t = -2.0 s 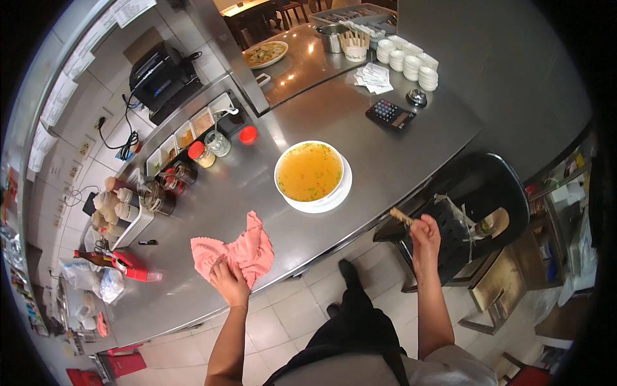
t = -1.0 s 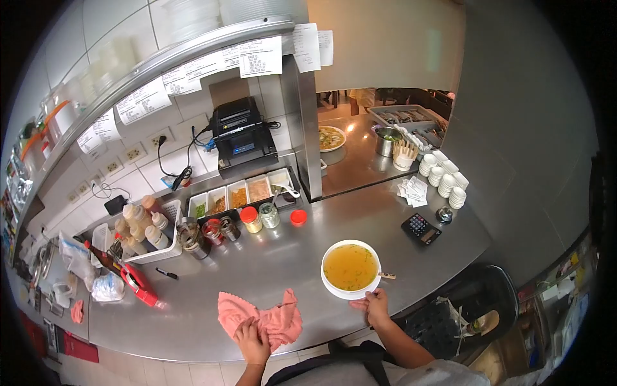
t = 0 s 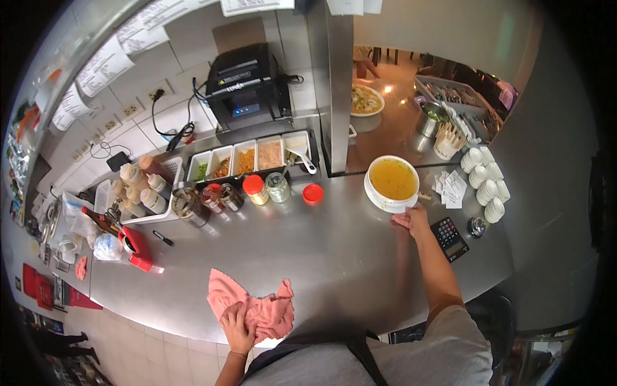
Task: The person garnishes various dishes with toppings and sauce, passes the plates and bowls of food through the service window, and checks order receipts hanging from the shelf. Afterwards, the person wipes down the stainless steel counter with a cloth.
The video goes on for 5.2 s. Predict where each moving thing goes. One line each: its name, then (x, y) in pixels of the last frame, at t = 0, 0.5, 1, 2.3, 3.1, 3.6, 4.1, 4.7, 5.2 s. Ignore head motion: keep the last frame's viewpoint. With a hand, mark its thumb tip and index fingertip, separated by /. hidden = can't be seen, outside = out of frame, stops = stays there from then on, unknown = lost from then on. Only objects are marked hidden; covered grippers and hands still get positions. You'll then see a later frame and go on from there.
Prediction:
pink cloth: (253, 309) (346, 260) (350, 213) (359, 223) (302, 341) outside (401, 269) (387, 212) (397, 223)
left hand: (254, 321)/(248, 310) (359, 277)/(363, 252) (373, 209)/(377, 196) (381, 221)/(379, 209) (312, 348)/(326, 346) outside (394, 252)/(395, 244) (370, 195)/(369, 187) (389, 218)/(394, 209)
right hand: (406, 207)/(403, 204) (412, 208)/(410, 205) (409, 206)/(412, 201) (452, 278)/(454, 273) (426, 300)/(425, 294) (409, 310)/(406, 306) (438, 259)/(436, 254) (438, 221)/(436, 214) (426, 209)/(426, 197)

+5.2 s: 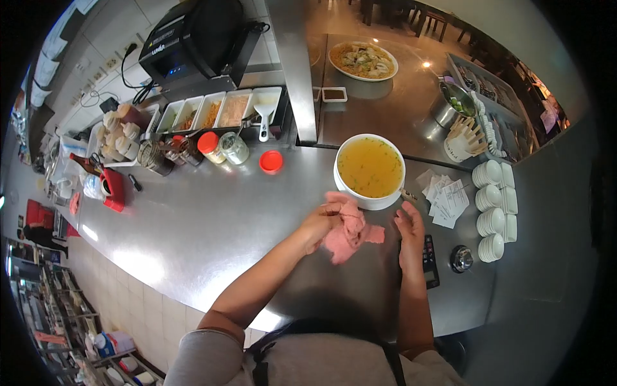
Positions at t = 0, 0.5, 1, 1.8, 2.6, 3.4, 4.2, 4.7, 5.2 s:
pink cloth: (349, 228) (319, 233) (319, 231) (323, 236) (343, 230) (161, 335) (213, 319) (140, 277) (126, 260)
left hand: (340, 219)/(351, 209) (342, 210)/(339, 201) (342, 206)/(345, 198) (344, 220)/(357, 212) (385, 239)/(393, 231) (142, 323)/(151, 317) (241, 328)/(246, 327) (143, 285)/(142, 284) (129, 269)/(128, 267)
right hand: (399, 220)/(405, 204) (399, 224)/(401, 211) (391, 199)/(388, 198) (400, 203)/(396, 200) (417, 204)/(414, 195) (366, 231)/(362, 223) (282, 227)/(280, 215) (102, 176)/(101, 158) (53, 101)/(39, 99)

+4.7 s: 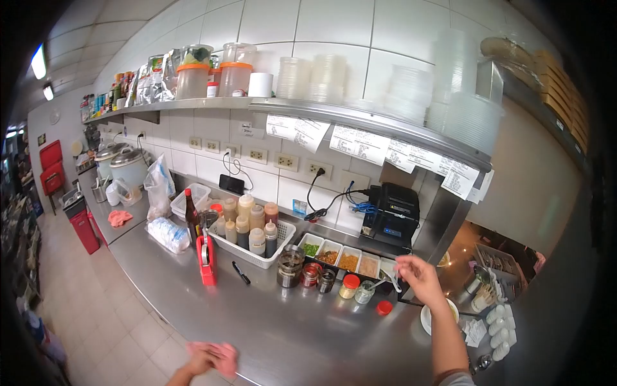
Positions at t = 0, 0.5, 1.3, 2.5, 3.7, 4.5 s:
pink cloth: (218, 357) (222, 336) stops
left hand: (215, 365)/(219, 364) (220, 345)/(223, 343) (225, 344)/(227, 345) stops
right hand: (402, 271)/(399, 261) (386, 195)/(388, 182) (393, 182)/(400, 151) (394, 178)/(400, 152) (376, 220)/(381, 199) (367, 164)/(367, 166)

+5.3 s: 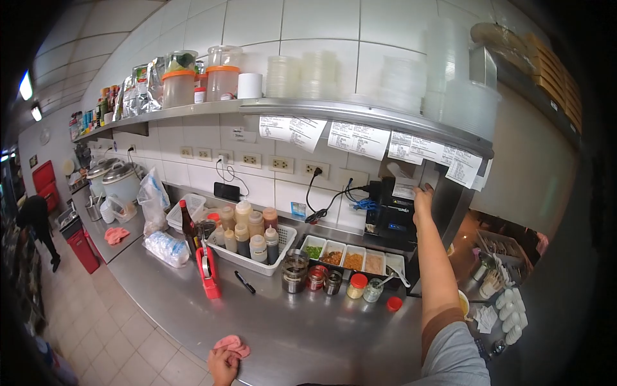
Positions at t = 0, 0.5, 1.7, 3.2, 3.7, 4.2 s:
white order receipt: (404, 189) (405, 188) (267, 331) hidden hidden (272, 126)
left hand: (238, 360)/(239, 357) (236, 359)/(237, 357) (246, 332)/(258, 321) unknown
right hand: (415, 187)/(427, 184) (412, 191)/(422, 185) (280, 323)/(274, 318) unknown

